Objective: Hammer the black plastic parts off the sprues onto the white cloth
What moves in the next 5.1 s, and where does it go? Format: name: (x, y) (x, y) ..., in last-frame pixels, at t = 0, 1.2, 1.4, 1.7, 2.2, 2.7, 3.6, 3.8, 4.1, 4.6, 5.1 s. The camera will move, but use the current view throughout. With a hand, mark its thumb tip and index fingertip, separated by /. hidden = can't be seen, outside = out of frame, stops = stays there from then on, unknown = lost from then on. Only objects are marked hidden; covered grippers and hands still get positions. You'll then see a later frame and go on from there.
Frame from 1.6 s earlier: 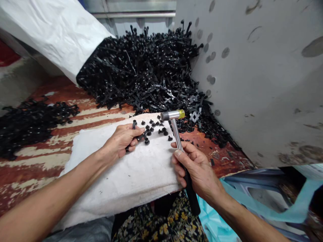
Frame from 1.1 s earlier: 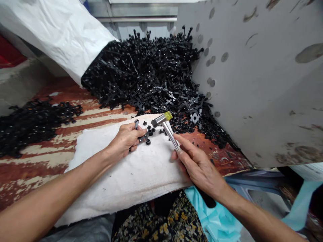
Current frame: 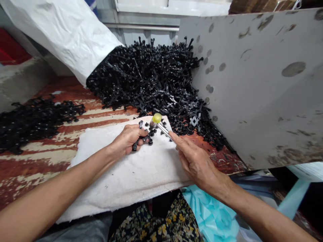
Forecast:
small mallet with yellow tip and black grip: (172, 138) (215, 154) (214, 155) (215, 154) (212, 158) (188, 163) (196, 165) (196, 165) (196, 164) (196, 164) (171, 129)
black plastic cross-shaped part: hidden hidden hidden (166, 95) (142, 133) (161, 157) (140, 137) stops
left hand: (147, 133)/(146, 132) (133, 95)/(133, 92) (159, 105)/(167, 107) (165, 103)/(167, 109) (154, 127)/(147, 130) (173, 148)/(164, 157) (147, 129)/(146, 133) (148, 129)/(147, 133) (148, 129)/(147, 133) stops
right hand: (182, 151)/(168, 131) (210, 145)/(207, 142) (208, 144)/(204, 142) (211, 144)/(206, 141) (204, 150)/(203, 148) (173, 167)/(177, 172) (188, 158)/(188, 160) (188, 158)/(187, 160) (187, 158)/(188, 160) (188, 158)/(187, 160) (180, 139)/(167, 122)

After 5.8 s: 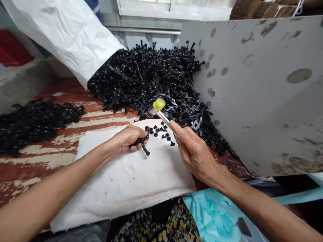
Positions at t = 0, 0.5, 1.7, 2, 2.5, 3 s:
small mallet with yellow tip and black grip: (173, 128) (167, 136) (174, 150) (177, 158) (179, 157) (179, 156)
black plastic cross-shaped part: (141, 141) (141, 142) (143, 142) (139, 129) (141, 129) (141, 128)
left hand: (149, 135)/(147, 138) (147, 135)/(145, 139) (145, 135)/(144, 136) (140, 124)/(139, 125) (144, 126)/(137, 123) (145, 126)/(137, 123)
right hand: (179, 140)/(166, 123) (175, 143)/(161, 129) (164, 146)/(164, 150) (169, 153)/(170, 159) stops

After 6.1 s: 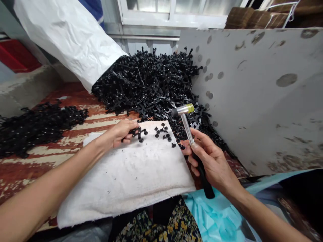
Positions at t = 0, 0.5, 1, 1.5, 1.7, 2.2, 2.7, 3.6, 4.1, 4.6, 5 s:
small mallet with yellow tip and black grip: (193, 145) (191, 157) (191, 156) (191, 156) (191, 156) (192, 156) (188, 147) (175, 142) (174, 141) (179, 138) (177, 143)
black plastic cross-shaped part: (137, 132) (148, 146) (149, 145) (149, 145) (149, 145) (150, 145) (148, 143) (147, 142) (147, 142) stops
left hand: (140, 126)/(140, 129) (156, 136)/(150, 143) (156, 135)/(151, 142) (156, 135)/(152, 142) (155, 135)/(151, 142) (155, 135)/(151, 142) (153, 135)/(147, 140) stops
right hand: (189, 142)/(186, 129) (188, 152)/(185, 141) (189, 152)/(186, 141) (189, 152)/(186, 141) (189, 152)/(186, 141) (189, 152)/(186, 141) (188, 151)/(182, 135) (184, 153)/(172, 137) (185, 151)/(171, 135) (185, 148)/(174, 131) (185, 153)/(173, 138)

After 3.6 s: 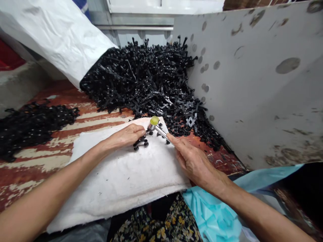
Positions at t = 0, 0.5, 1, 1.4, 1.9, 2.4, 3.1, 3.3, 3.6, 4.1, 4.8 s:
small mallet with yellow tip and black grip: (170, 139) (168, 138) (173, 135) (171, 140) (175, 134) (170, 134) (177, 141) (174, 138) (177, 144) (181, 146) (187, 147)
black plastic cross-shaped part: (141, 141) (140, 140) (140, 140) (139, 138) (139, 135) (139, 136) (141, 139) (140, 140) (142, 142) (157, 147) (153, 152)
left hand: (145, 132)/(140, 138) (146, 132)/(141, 138) (145, 131)/(141, 137) (146, 132)/(141, 137) (146, 130)/(141, 135) (146, 130)/(139, 135) (147, 134)/(139, 140) (147, 135)/(139, 140) (149, 137)/(142, 144) (149, 139)/(144, 149) (162, 144)/(152, 152)
right hand: (179, 149)/(166, 134) (180, 148)/(165, 132) (180, 145)/(167, 128) (179, 150)/(167, 135) (182, 145)/(169, 127) (182, 145)/(169, 128) (177, 145)/(169, 127) (181, 151)/(168, 133) (176, 147)/(168, 136) (169, 149)/(173, 148) (186, 151)/(180, 147)

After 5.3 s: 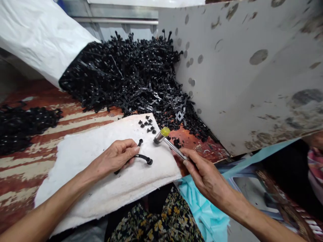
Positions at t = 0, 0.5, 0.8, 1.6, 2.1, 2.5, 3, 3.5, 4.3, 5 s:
small mallet with yellow tip and black grip: (184, 157) (189, 160) (189, 160) (189, 160) (186, 155) (176, 149) (198, 150) (195, 149) (196, 151) (199, 159)
black plastic cross-shaped part: (135, 155) (145, 155) (146, 154) (147, 154) (147, 153) (146, 152) (146, 153) (145, 152) (143, 151) (45, 113)
left hand: (145, 148)/(133, 157) (155, 147)/(145, 156) (156, 148)/(146, 156) (155, 147)/(146, 157) (154, 148)/(143, 156) (153, 149)/(142, 154) (155, 149)/(141, 154) (156, 149)/(141, 153) (156, 148)/(141, 154) (47, 104)/(34, 116)
right hand: (184, 160)/(175, 153) (189, 161)/(184, 155) (189, 161)/(183, 153) (189, 162)/(182, 153) (189, 161)/(177, 143) (192, 161)/(175, 145) (198, 161)/(186, 141) (199, 159)/(187, 137) (195, 151)/(189, 136) (195, 153)/(193, 148)

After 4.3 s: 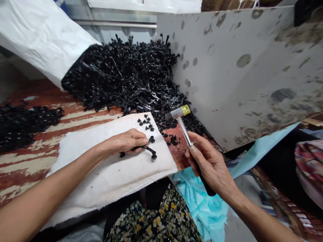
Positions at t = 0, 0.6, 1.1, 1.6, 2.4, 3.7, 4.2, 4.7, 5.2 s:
small mallet with yellow tip and black grip: (190, 146) (194, 154) (193, 149) (194, 152) (195, 157) (193, 155) (194, 155) (194, 155) (189, 155)
black plastic cross-shaped part: (142, 147) (50, 110) hidden hidden hidden hidden hidden hidden hidden
black plastic cross-shaped part: hidden hidden (136, 92) (118, 108) (125, 134) (129, 134) stops
left hand: (154, 144)/(140, 149) (52, 103)/(40, 113) (136, 95)/(135, 95) (125, 106)/(119, 106) (134, 133)/(126, 133) (136, 133)/(132, 134) stops
right hand: (190, 146)/(184, 132) (190, 148)/(189, 145) (190, 147)/(188, 144) unknown

